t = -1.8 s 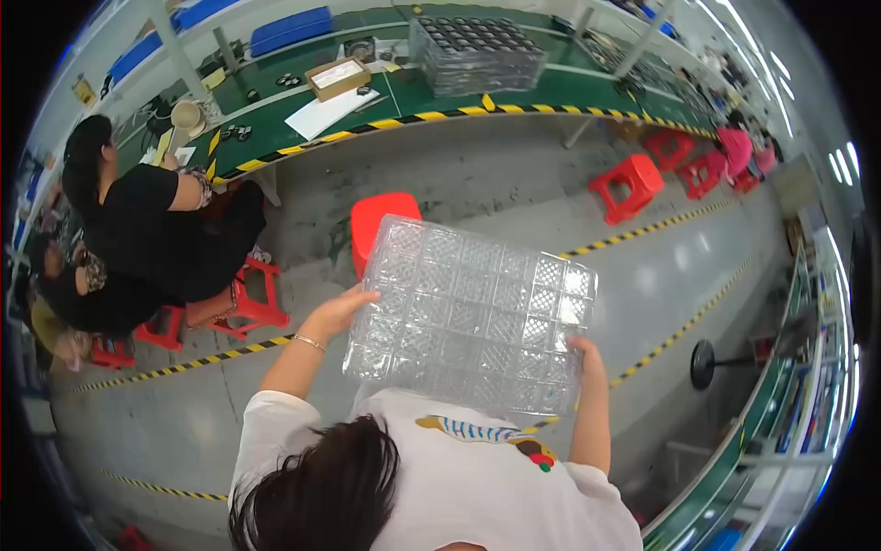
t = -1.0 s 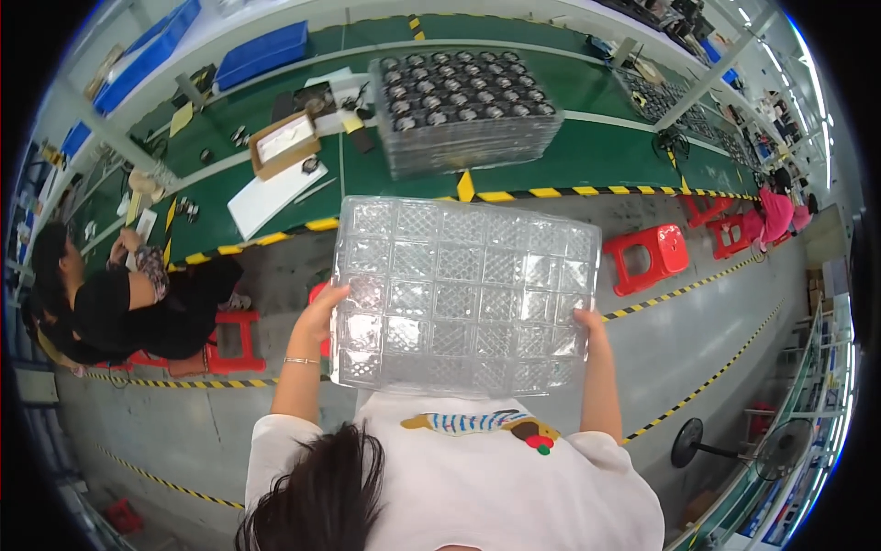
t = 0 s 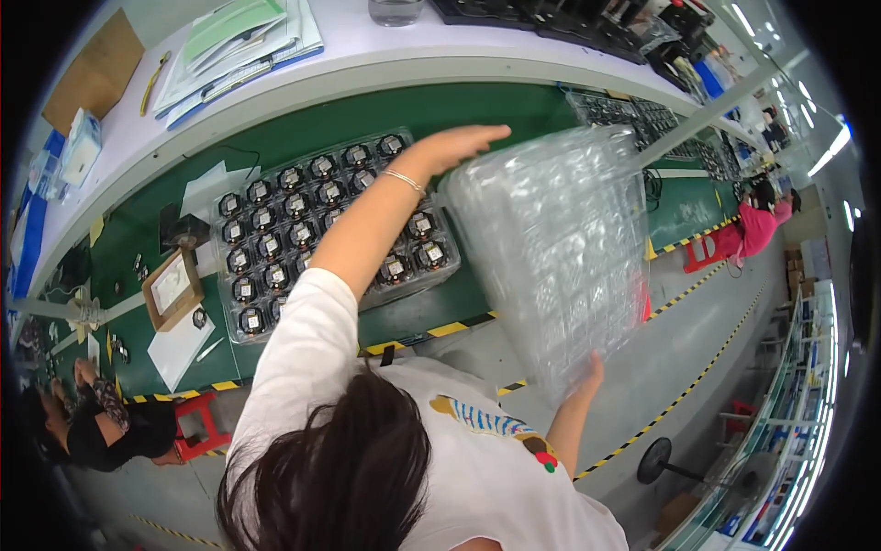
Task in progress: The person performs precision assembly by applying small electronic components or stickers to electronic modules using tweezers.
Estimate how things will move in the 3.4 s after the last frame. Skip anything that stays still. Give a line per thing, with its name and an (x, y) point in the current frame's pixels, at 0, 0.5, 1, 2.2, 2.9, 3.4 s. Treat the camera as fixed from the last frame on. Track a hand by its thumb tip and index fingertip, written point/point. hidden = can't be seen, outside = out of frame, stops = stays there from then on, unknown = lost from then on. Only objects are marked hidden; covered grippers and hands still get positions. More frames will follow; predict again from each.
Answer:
stack of empty clear plastic trays: (553, 255) (521, 190) (534, 200) (392, 134) (297, 146) (297, 146)
stack of clear trays filled with black modules: (330, 234) (325, 247) (334, 253) (346, 246) (333, 240) (339, 232)
left hand: (507, 130)/(492, 141) (225, 267)/(202, 268) (223, 249)/(235, 253) (245, 250)/(252, 251) (239, 232)/(244, 233) (103, 418)/(119, 419)
right hand: (595, 353)/(588, 341) (570, 245)/(562, 241) (592, 253)/(586, 250) (449, 59)/(443, 60) (395, 97)/(400, 83) (236, 313)/(228, 299)

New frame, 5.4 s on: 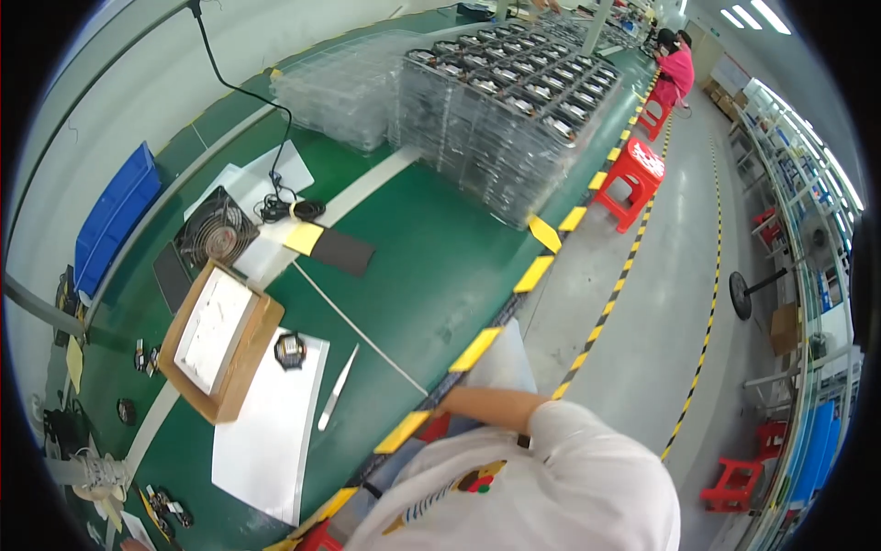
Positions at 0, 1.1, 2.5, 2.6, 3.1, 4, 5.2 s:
white glossy sticker sheet: (271, 430) (270, 423) (280, 427) (286, 428) (309, 400) (305, 412) (305, 412)
metal tweezers: (337, 390) (337, 390) (350, 245) (377, 227) (267, 370) (351, 368) (381, 291)
black round electronic module: (289, 350) (289, 350) (353, 260) (392, 234) stops
black round electronic module with silver battery: hidden hidden hidden hidden hidden (181, 519) (312, 378)
left hand: outside (292, 451)/(265, 419) (305, 462)/(278, 428) (312, 466)/(288, 435) (352, 426)/(323, 392) (180, 519)/(179, 523) (298, 364)/(312, 362)
right hand: (425, 393)/(422, 384) (478, 440)/(465, 432) (348, 283)/(357, 247) (378, 243)/(390, 206) (270, 351)/(262, 344) (357, 357)/(331, 354) (384, 288)/(372, 283)

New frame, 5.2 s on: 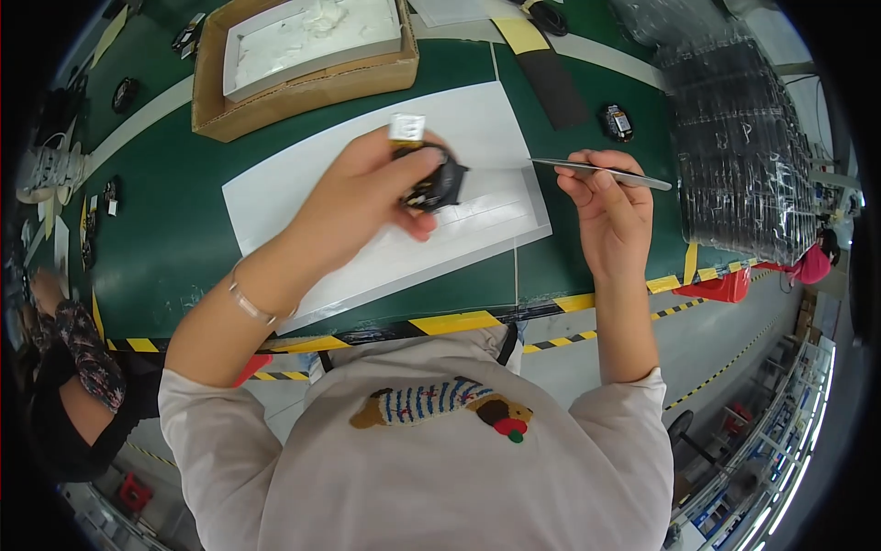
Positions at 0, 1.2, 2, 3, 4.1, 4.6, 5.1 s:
metal tweezers: (603, 172) (543, 232) (484, 207) (490, 212) (488, 212) (514, 166) (506, 156)
black round electronic module with silver battery: (428, 178) (436, 170) (427, 130) (429, 134) (428, 140) (426, 134) (425, 132)
small white square sticker: hidden (482, 176) (430, 122) (437, 134) (429, 137) (426, 131) (424, 129)
left hand: (429, 149)/(443, 160) (443, 149)/(456, 158) (409, 133)/(434, 122) (421, 141)/(442, 132) (426, 133)/(442, 135) (407, 131)/(434, 126) (407, 131)/(431, 129)
right hand: (602, 171)/(593, 153) (510, 215)/(534, 210) (453, 188)/(481, 185) (456, 190)/(491, 198) (452, 199)/(481, 190) (471, 159)/(485, 146) (471, 145)/(494, 136)

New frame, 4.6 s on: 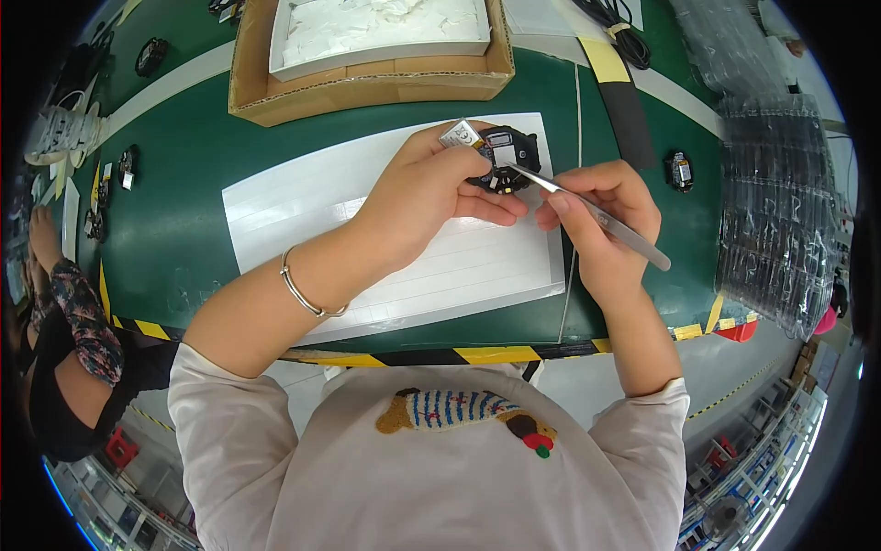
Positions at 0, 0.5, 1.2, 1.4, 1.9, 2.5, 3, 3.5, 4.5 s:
metal tweezers: (592, 215) (585, 202) (584, 198) (569, 240) (582, 221) (594, 203) (577, 243) (588, 210) (547, 25)
black round electronic module with silver battery: (505, 160) (503, 157) (503, 156) (505, 152) (500, 165) (500, 167) (497, 171) (501, 166) (514, 177)
small white square sticker: (505, 157) (503, 154) (501, 153) (503, 149) (500, 159) (499, 162) (498, 162) (498, 163) (461, 8)
left hand: (486, 153)/(513, 152) (485, 153)/(508, 153) (485, 152)/(509, 155) (491, 148)/(511, 141) (507, 170)/(509, 164) (501, 170)/(511, 159) (504, 169)/(512, 173) (488, 176)/(511, 155) (500, 155)/(531, 155)
right hand: (549, 198)/(566, 187) (551, 183)/(575, 177) (556, 186)/(577, 181) (538, 244)/(559, 221) (549, 210)/(563, 198) (560, 197)/(573, 186) (549, 221)/(570, 215) (557, 204)/(571, 191) (498, 26)/(506, 14)

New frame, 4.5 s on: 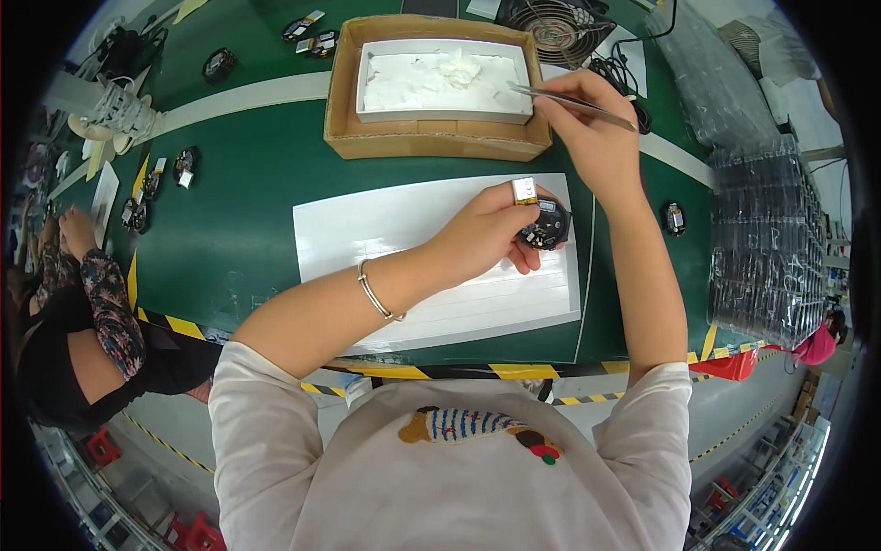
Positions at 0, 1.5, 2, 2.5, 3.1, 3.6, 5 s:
metal tweezers: (575, 105) (580, 192) (576, 186) (582, 190) (572, 189) (577, 183) (579, 212)
black round electronic module with silver battery: (544, 223) (530, 190) (522, 189) (522, 187) (519, 195) (533, 203) (540, 217)
left hand: (535, 205)/(557, 206) (524, 183)/(545, 179) (523, 182)/(539, 175) (517, 181)/(534, 168) (521, 203)/(536, 178) (533, 222)/(527, 209) (527, 236)/(515, 225)
right hand: (540, 104)/(546, 94) (557, 206)/(565, 196) (543, 202)/(555, 202) (538, 193)/(544, 195) (528, 195)/(551, 203) (542, 202)/(547, 194) (533, 217)/(555, 234)

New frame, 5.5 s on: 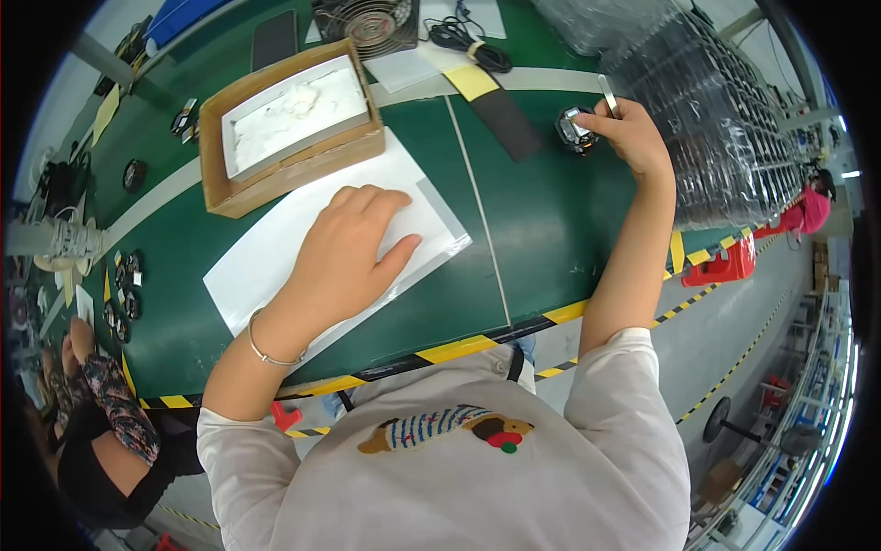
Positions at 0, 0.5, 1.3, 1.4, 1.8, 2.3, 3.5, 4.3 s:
white glossy sticker sheet: (341, 248) (341, 251) (340, 299) (339, 299) (342, 299) (349, 299) (343, 287) (343, 287)
metal tweezers: (610, 99) (583, 93) (436, 164) (434, 164) (440, 157) (438, 154) (447, 149) (429, 161)
black round electronic module with silver battery: hidden hidden hidden hidden hidden hidden (146, 256) (359, 214)
small white square sticker: hidden hidden hidden hidden hidden (379, 189) (382, 179) (370, 212)
left hand: (412, 242)/(405, 207) (394, 278)/(398, 233) (381, 280)/(363, 220) (382, 280)/(363, 220) (384, 280)/(365, 221) (385, 278)/(366, 220) (141, 256)/(138, 240) (353, 228)/(362, 192)
right hand: (573, 121)/(595, 129) (588, 68)/(555, 75) (407, 170)/(416, 165) (409, 169)/(417, 163) (416, 162)/(424, 153) (415, 160)/(420, 152) (434, 149)/(438, 138) (415, 159)/(418, 155)

